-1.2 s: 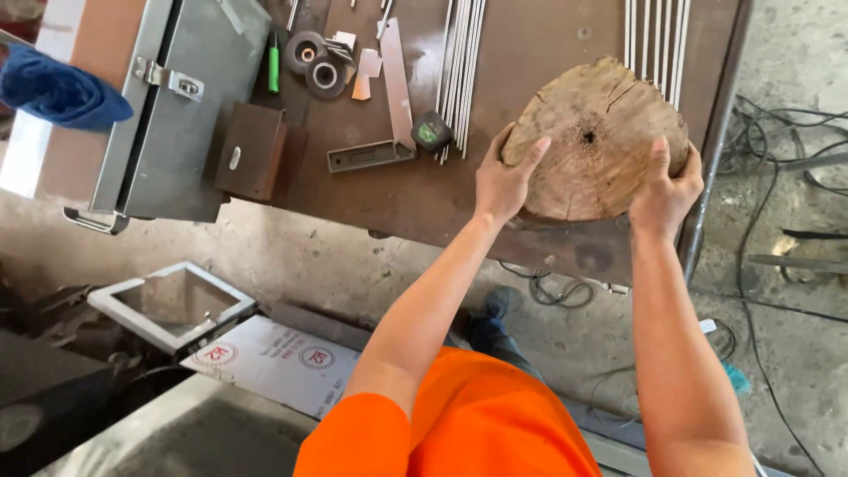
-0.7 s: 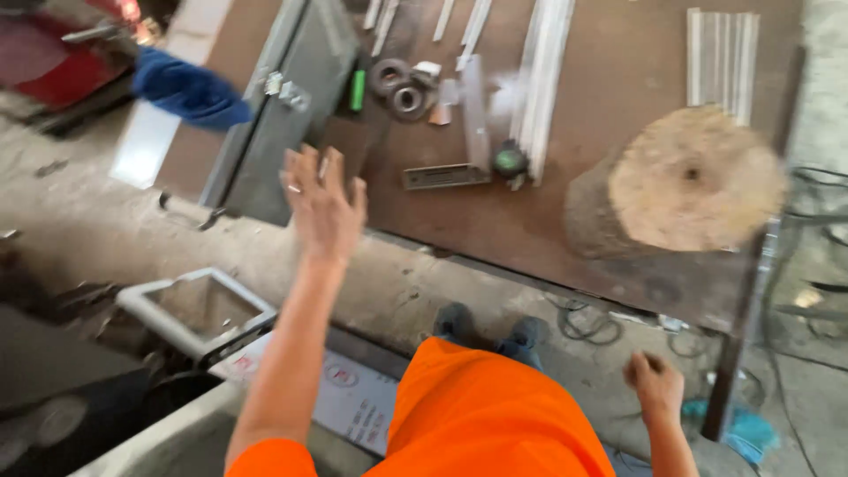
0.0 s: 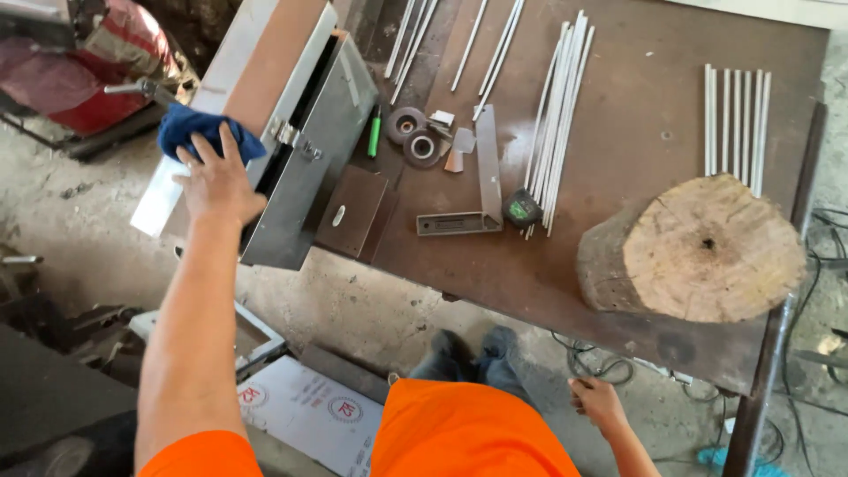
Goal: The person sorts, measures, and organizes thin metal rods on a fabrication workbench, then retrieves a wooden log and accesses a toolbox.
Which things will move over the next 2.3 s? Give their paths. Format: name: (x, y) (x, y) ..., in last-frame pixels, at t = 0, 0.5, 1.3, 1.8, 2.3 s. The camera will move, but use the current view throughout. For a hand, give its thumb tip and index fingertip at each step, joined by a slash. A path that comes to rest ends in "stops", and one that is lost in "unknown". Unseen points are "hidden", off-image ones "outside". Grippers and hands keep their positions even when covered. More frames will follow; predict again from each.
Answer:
metal toolbox lid: (241, 111) (157, 142) (118, 145) (111, 120) (116, 125)
blue cloth: (207, 134) (154, 99) (114, 92) (99, 71) (106, 72)
hammer with shiny metal handle: hidden hidden hidden (257, 194) (197, 158)
left hand: (258, 200)/(218, 120) (163, 153)/(133, 96) (122, 138)/(103, 99) (114, 137)/(89, 69) (118, 140)/(101, 88)
right hand: (572, 379)/(571, 386) (415, 252)/(425, 245) (240, 208)/(234, 200) (238, 225)/(239, 223) (187, 216)/(164, 193)

